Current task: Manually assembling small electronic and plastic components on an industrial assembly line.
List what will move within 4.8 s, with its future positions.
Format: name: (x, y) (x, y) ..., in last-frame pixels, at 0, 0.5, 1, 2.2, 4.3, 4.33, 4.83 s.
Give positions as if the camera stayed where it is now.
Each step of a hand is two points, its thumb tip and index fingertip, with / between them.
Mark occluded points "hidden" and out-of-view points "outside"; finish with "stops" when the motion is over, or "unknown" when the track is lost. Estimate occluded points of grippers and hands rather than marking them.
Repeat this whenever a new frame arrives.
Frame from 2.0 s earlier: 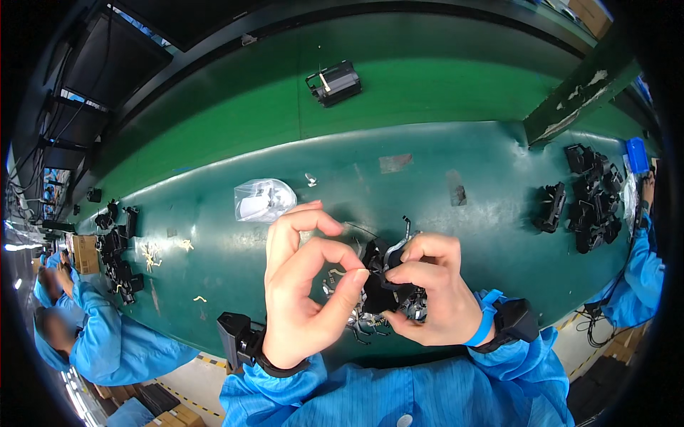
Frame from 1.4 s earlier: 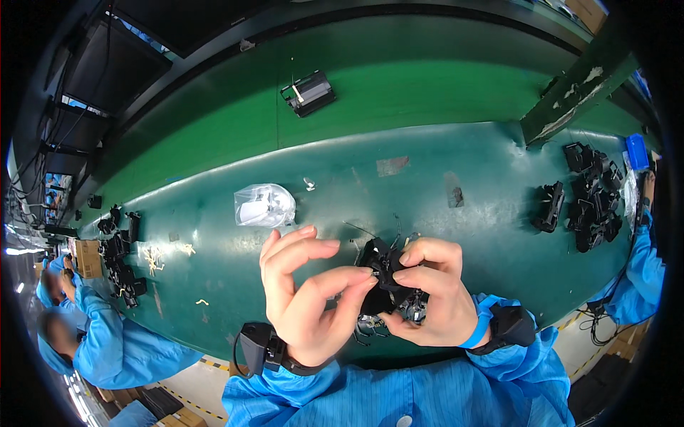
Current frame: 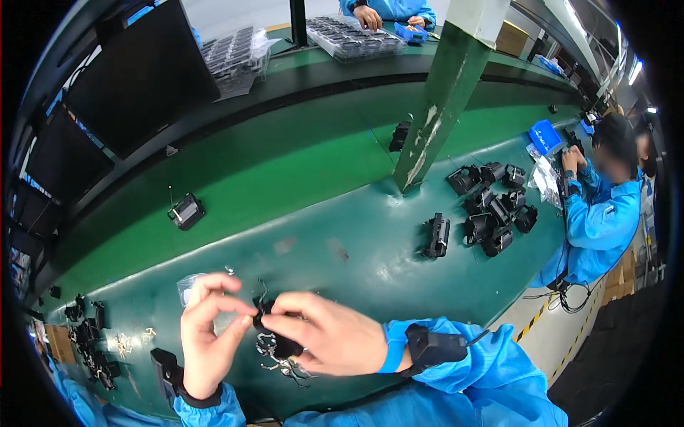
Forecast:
black plastic housing: (278, 326) (283, 279) (308, 120) (191, 208) stops
black plastic housing: (186, 211) (186, 211) (172, 210) (297, 313) (353, 232) (351, 236) (331, 277)
left hand: (250, 325)/(249, 311) (186, 231)/(159, 227) (183, 213)/(165, 211) (323, 337)/(262, 274) (317, 320)/(312, 314) (317, 321)/(311, 316) (306, 326)/(302, 322)
right hand: (297, 355)/(265, 320) (315, 312)/(316, 233) (315, 136)/(317, 86) (307, 354)/(289, 271) (341, 257)/(355, 201) (340, 261)/(349, 206) (354, 283)/(347, 227)

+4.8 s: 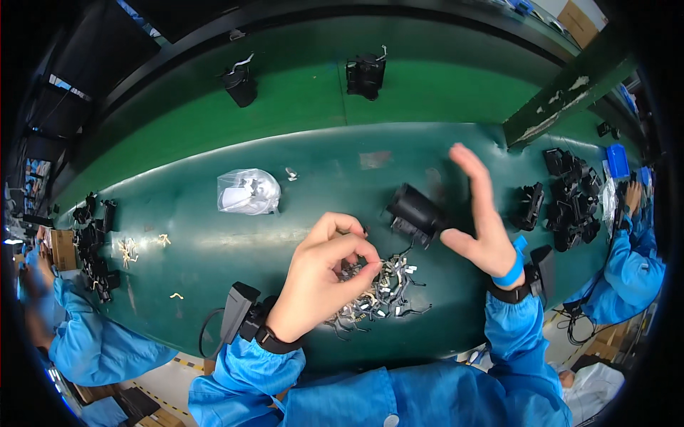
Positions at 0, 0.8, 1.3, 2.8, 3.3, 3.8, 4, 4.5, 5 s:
black plastic housing: (416, 213) (402, 227) (402, 227) (402, 227) (402, 227) (402, 227) (402, 227) (402, 227) (403, 234)
thin flex ribbon cable: (389, 259) (374, 260) (339, 253) (392, 275) (404, 261) (404, 269) (410, 268) (342, 247) (367, 244)
left hand: (372, 268)/(372, 261) (355, 262)/(349, 254) (341, 264)/(335, 256) (365, 278)/(372, 267) (249, 215)/(245, 207) (349, 280)/(359, 272) (372, 306)/(383, 291) (328, 260)/(323, 249) (358, 249)/(345, 218)
right hand: (444, 230)/(459, 160) (387, 270)/(387, 260) (373, 295)/(386, 266) (387, 276)/(392, 271) (402, 265)/(407, 260) (412, 285)/(409, 281) (398, 300)/(397, 299) (445, 248)/(433, 193) (429, 248)/(410, 219)

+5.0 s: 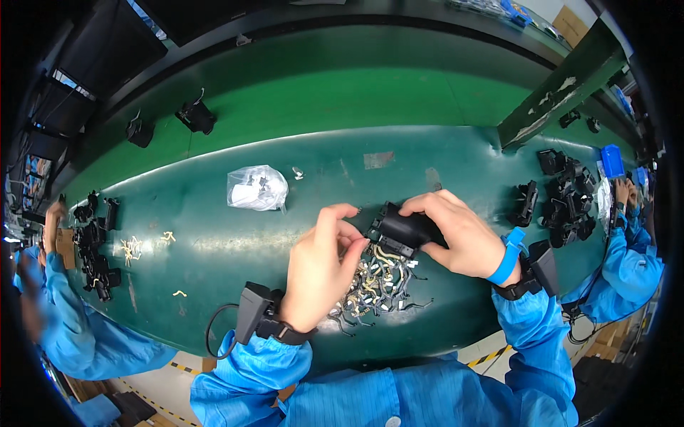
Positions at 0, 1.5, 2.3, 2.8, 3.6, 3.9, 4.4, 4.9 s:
black plastic housing: (404, 230) (401, 234) (403, 224) (389, 237) (373, 252) (374, 254) (378, 256) (390, 266)
thin flex ribbon cable: (370, 239) (401, 215) (398, 212) (403, 213) (383, 246) (382, 243) (388, 243) (395, 248)
left hand: (361, 245)/(349, 214) (327, 296)/(385, 248) (338, 290)/(388, 235) (352, 282)/(378, 231) (366, 263)/(360, 253) (384, 271)/(357, 245) (398, 285)/(363, 241) (400, 300)/(377, 247)
right hand: (429, 243)/(410, 214) (386, 271)/(420, 200) (392, 261)/(431, 201) (384, 278)/(406, 210) (375, 287)/(370, 248) (375, 287)/(367, 246) (400, 261)/(397, 231) (417, 247)/(416, 237)

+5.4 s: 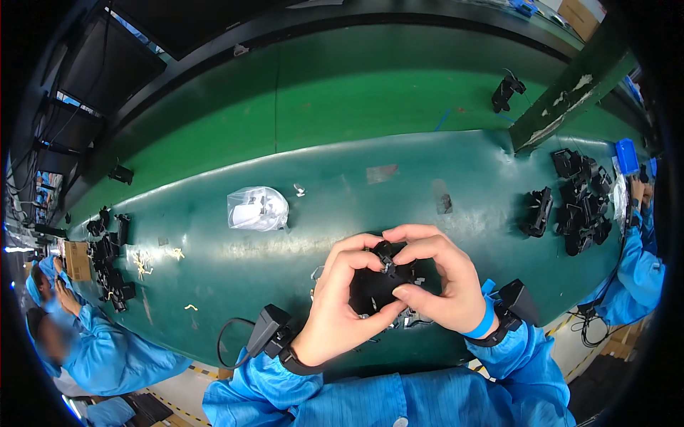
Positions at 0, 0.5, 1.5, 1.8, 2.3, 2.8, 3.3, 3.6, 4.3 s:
black plastic housing: (379, 280) (374, 274) (393, 269) (383, 274) (388, 267) (375, 285) (298, 101) (265, 127) (265, 127)
thin flex ribbon cable: (389, 265) (383, 266) hidden hidden hidden hidden (323, 82) (310, 94) (310, 94)
left hand: (398, 301)/(381, 264) (370, 277)/(364, 272) (369, 276)/(365, 270) (369, 277)/(367, 273) (369, 280)/(368, 278) (361, 286)/(358, 277) (308, 247)/(305, 230) (340, 261)/(338, 247) (364, 257)/(361, 240)
right hand: (398, 292)/(399, 259) (396, 293)/(398, 270) (400, 292)/(401, 277) (396, 293)/(394, 267) (395, 292)/(393, 268) (380, 307)/(382, 282) (316, 100)/(323, 78) (334, 117)/(328, 92) (387, 250)/(386, 244)

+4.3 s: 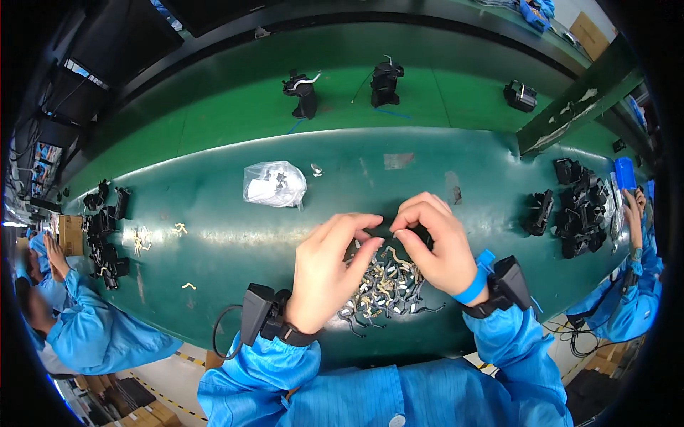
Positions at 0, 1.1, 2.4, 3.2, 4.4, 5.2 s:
black plastic housing: (520, 96) (520, 96) (520, 96) (520, 96) (412, 71) (405, 257)
thin flex ribbon cable: hidden (392, 256) (429, 236) (387, 213) (358, 215) (388, 216)
left hand: (376, 240)/(375, 222) (381, 255)/(382, 247) (287, 220)/(285, 210) (375, 258)/(383, 239) (338, 227)/(335, 220) (339, 259)/(344, 234)
right hand: (398, 235)/(398, 228) (395, 264)/(403, 255) (404, 253)/(409, 250) (396, 231)/(393, 241) (416, 94)/(382, 78) (396, 282)/(428, 223)

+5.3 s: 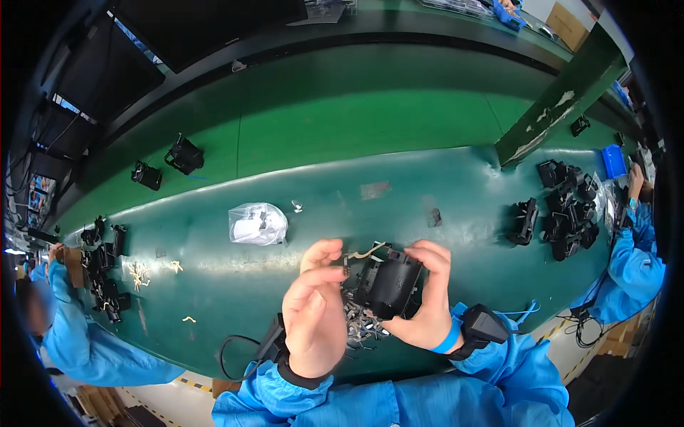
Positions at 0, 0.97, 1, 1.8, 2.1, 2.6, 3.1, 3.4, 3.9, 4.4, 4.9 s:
black plastic housing: (389, 283) (408, 266) (408, 266) (409, 263) (391, 279) (389, 281) (389, 278) (394, 272) (384, 283) (386, 286) (380, 289)
thin flex ribbon cable: (364, 253) (389, 249) (389, 249) (386, 248) (373, 266) (373, 265) (389, 255) (396, 250) (387, 281) (396, 271) (387, 269)
left hand: (320, 301)/(332, 273) (361, 314)/(382, 277) (361, 313)/(382, 277) (373, 307)/(375, 280) (369, 280)/(337, 280) (370, 272)/(339, 282) (375, 282)/(364, 268) (386, 290)/(383, 269) (368, 282)/(359, 292) (379, 286)/(366, 281) (398, 298)/(356, 271)
right hand: (378, 308)/(407, 251) (379, 298)/(424, 242) (378, 298)/(424, 242) (377, 298)/(425, 237) (373, 304)/(409, 252) (375, 306)/(404, 259) (375, 304)/(406, 257) (379, 300)/(411, 251) (382, 302)/(387, 287) (382, 305)/(392, 275) (418, 295)/(418, 244)

